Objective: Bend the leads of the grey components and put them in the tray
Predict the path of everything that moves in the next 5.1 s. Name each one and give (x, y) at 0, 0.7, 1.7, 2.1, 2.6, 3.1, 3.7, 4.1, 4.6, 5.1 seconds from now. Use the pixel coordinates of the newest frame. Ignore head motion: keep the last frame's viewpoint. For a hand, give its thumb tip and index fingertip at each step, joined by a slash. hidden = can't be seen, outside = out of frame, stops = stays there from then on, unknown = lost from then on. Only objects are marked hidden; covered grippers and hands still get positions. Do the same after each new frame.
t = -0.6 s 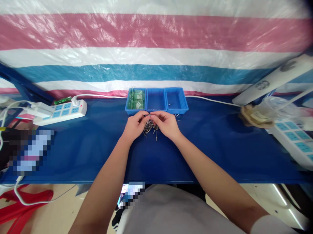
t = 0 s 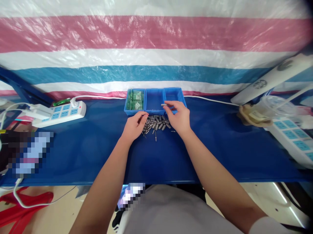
grey component with wire leads: (156, 138) (156, 138) (156, 138) (156, 138) (156, 138) (155, 139) (154, 129) (154, 131) stops
right hand: (164, 106)/(163, 103) (161, 109)/(158, 110) (157, 110)/(157, 107) (157, 120)/(154, 121) (164, 137)/(154, 137) (159, 141)/(155, 144) (156, 131)/(155, 130) (157, 134)/(155, 134) stops

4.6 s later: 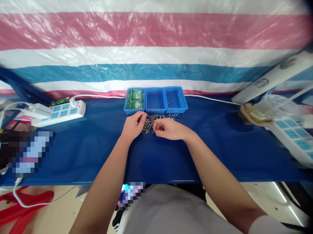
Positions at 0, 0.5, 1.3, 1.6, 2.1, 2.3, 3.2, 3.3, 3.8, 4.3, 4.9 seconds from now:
grey component with wire leads: (155, 131) (155, 131) (152, 117) (152, 116) stops
left hand: (146, 115)/(147, 117) (146, 115)/(147, 117) (151, 120)/(151, 119) (149, 118)/(149, 117) (147, 116)/(148, 116) stops
right hand: (157, 134)/(156, 133) (158, 134)/(157, 133) (153, 116)/(155, 115) (154, 114)/(156, 114) (153, 115)/(153, 114) stops

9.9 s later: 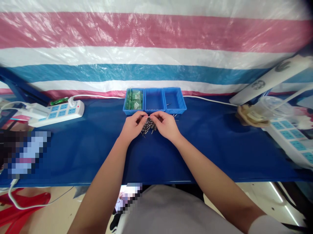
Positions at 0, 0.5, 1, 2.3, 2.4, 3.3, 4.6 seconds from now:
grey component with wire leads: (149, 116) (150, 117) (148, 117) (148, 116) (149, 116) (169, 106) (173, 96)
left hand: (147, 118)/(147, 117) (148, 119)/(148, 119) (145, 116)/(146, 118) (147, 117)/(146, 121) (145, 116)/(143, 124) (145, 116)/(146, 120) (145, 116)/(146, 120)
right hand: (151, 116)/(150, 117) (150, 114)/(152, 122) (150, 117)/(150, 118) (150, 115)/(151, 122) (150, 116)/(150, 121) (169, 102)/(167, 106) (156, 130)/(156, 128)

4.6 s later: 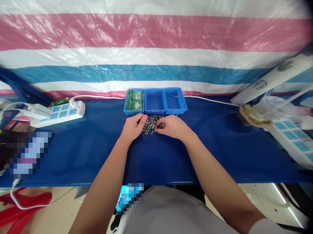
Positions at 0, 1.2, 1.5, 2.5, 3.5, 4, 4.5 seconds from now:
grey component with wire leads: (156, 128) (151, 118) (151, 117) stops
left hand: (146, 117)/(147, 121) (149, 120)/(150, 118) (149, 121)/(149, 117) (149, 120)/(149, 116) (148, 118)/(149, 117) (149, 119)/(149, 114) (148, 119)/(148, 119)
right hand: (157, 130)/(157, 129) (152, 123)/(150, 115) (153, 121)/(148, 115) (153, 120)/(151, 116) (149, 118)/(149, 118) stops

